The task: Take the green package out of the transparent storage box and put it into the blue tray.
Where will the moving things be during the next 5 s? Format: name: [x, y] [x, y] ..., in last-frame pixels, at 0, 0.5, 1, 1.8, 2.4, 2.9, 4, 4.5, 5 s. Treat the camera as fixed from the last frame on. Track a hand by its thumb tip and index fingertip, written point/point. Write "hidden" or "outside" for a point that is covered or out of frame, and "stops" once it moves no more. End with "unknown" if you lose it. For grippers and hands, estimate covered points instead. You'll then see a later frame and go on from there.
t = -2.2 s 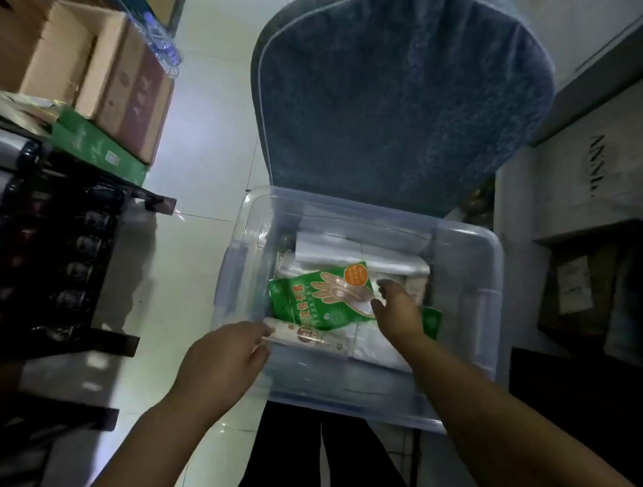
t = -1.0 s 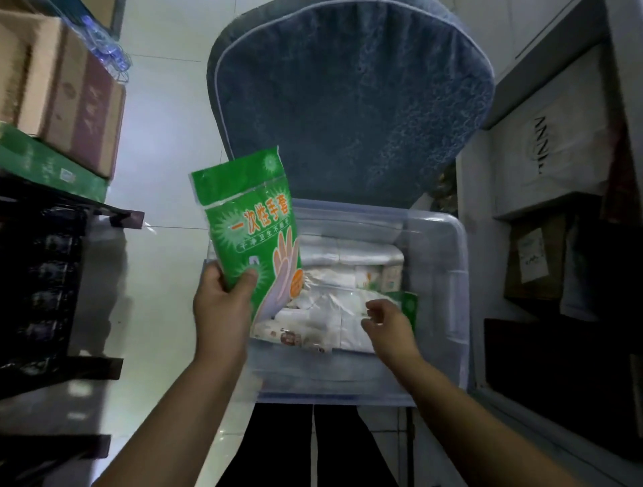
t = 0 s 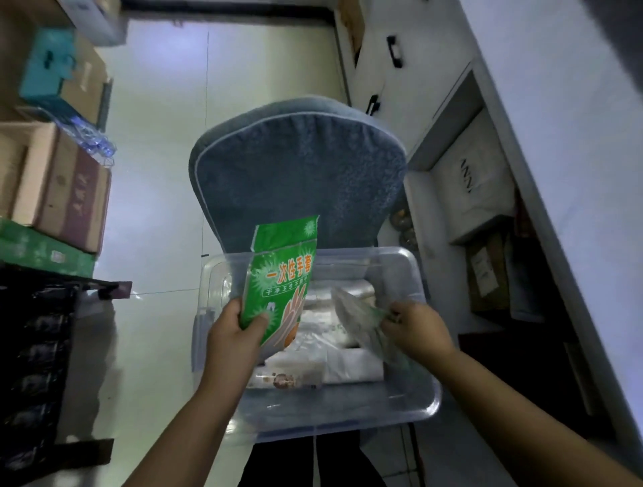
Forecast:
green disposable glove package: [281, 285] [392, 221] [471, 154] hidden hidden hidden hidden outside hidden
green disposable glove package: [364, 323] [388, 269] [468, 279] outside hidden hidden hidden outside outside
left hand: [265, 312]/[265, 302] [348, 319]/[360, 266] [415, 258]/[421, 246] outside unknown
right hand: [383, 321]/[393, 331] [434, 238]/[421, 233] [552, 266]/[540, 275] outside unknown

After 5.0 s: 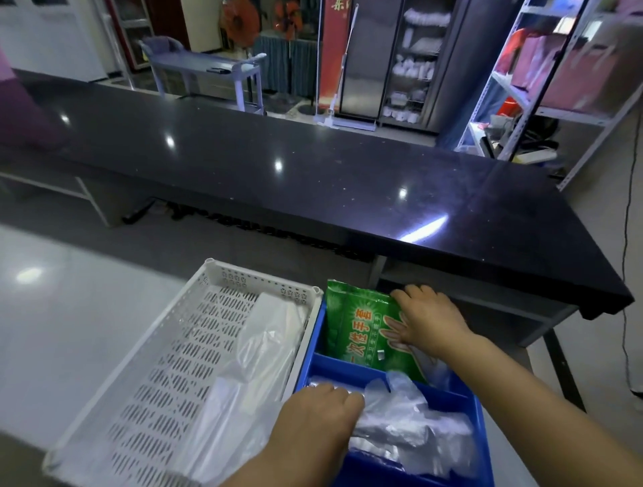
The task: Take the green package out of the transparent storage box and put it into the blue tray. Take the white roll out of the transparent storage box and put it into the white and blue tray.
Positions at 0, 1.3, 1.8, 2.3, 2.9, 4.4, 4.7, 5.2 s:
green disposable glove package: [374, 331] [390, 323] stops
loose clear plastic gloves: [402, 414] [391, 361] [380, 359] [381, 362] [350, 379] stops
left hand: [320, 476]/[335, 444] [365, 353]/[364, 352] [360, 353]/[363, 311] [350, 347]/[358, 346] [269, 394]/[275, 374] outside outside outside
right hand: [388, 329]/[391, 292] [416, 365]/[413, 365] [412, 360]/[399, 347] [413, 364]/[403, 352] [360, 377]/[354, 375] outside outside outside

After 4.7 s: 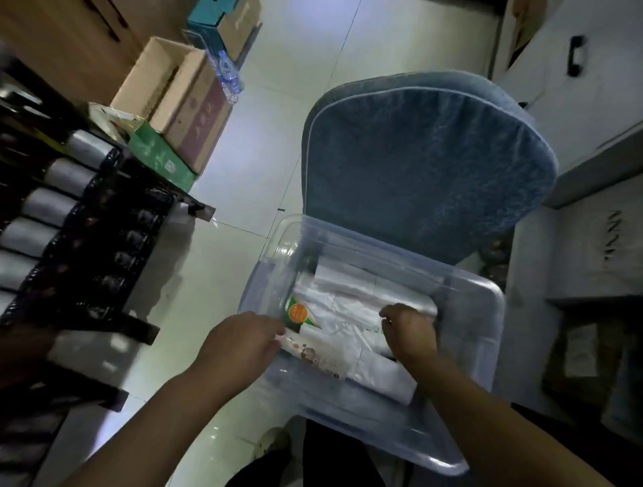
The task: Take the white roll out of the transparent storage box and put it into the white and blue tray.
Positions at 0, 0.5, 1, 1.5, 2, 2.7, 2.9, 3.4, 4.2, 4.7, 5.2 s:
large banded roll of white bags: [374, 289] [371, 288] [357, 302] [289, 326] [222, 321] [239, 329] [237, 351] outside hidden hidden hidden
large banded roll of white bags: [362, 363] [362, 363] [362, 363] [362, 363] [362, 363] [350, 345] [350, 329] outside hidden hidden hidden
left hand: [281, 336]/[289, 326] [304, 326]/[311, 321] [307, 340]/[312, 330] [280, 321]/[280, 304] [209, 292]/[211, 285] [229, 299]/[232, 294] [225, 318]/[229, 315] [84, 449]/[187, 428] unknown
right hand: [388, 319]/[379, 313] [377, 304]/[374, 283] [362, 314]/[360, 307] [317, 332]/[313, 332] [365, 361]/[366, 345] [368, 358]/[370, 357] [370, 364]/[377, 363] outside unknown

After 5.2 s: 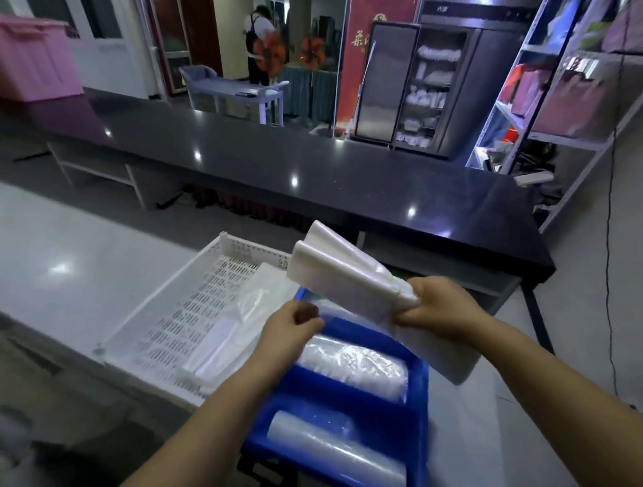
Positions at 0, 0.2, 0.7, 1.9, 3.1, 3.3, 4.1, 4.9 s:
large banded roll of white bags: [362, 261] [387, 261] [420, 245] [280, 224] [115, 255] [128, 263] [62, 287] [62, 287]
large banded roll of white bags: [377, 301] [401, 293] [424, 282] [302, 264] [202, 256] [204, 257] [173, 249] [156, 277]
stack of clear plastic bags: [352, 367] [352, 367] [354, 371] [344, 353] stops
left hand: [320, 321]/[319, 310] [347, 348]/[351, 340] [338, 360]/[343, 345] [296, 299]/[290, 292] [177, 268]/[186, 246] [178, 284]/[189, 242] [203, 264]/[211, 264] [181, 284]/[183, 282]
right hand: [392, 318]/[400, 309] [406, 314]/[415, 305] [432, 310]/[446, 308] [323, 292]/[336, 286] [237, 262]/[235, 265] [239, 262]/[239, 264] [205, 254]/[206, 255] [229, 323]/[226, 324]

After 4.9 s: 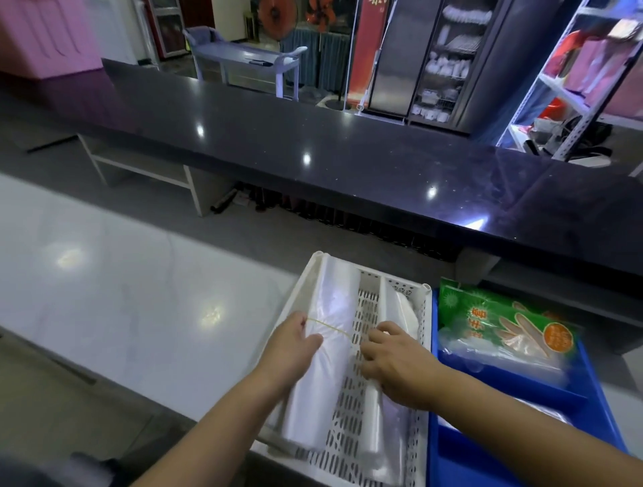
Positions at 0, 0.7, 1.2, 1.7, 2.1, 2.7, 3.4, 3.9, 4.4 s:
large banded roll of white bags: [323, 349] [344, 373] [314, 387] stops
loose white plastic bags: [387, 387] [387, 389] [364, 382] stops
left hand: [317, 337]/[315, 332] [328, 377]/[343, 364] [247, 392]/[257, 367] outside outside outside outside outside outside
right hand: [377, 382]/[375, 384] [376, 371]/[368, 378] [320, 345]/[297, 358] outside outside outside outside outside outside

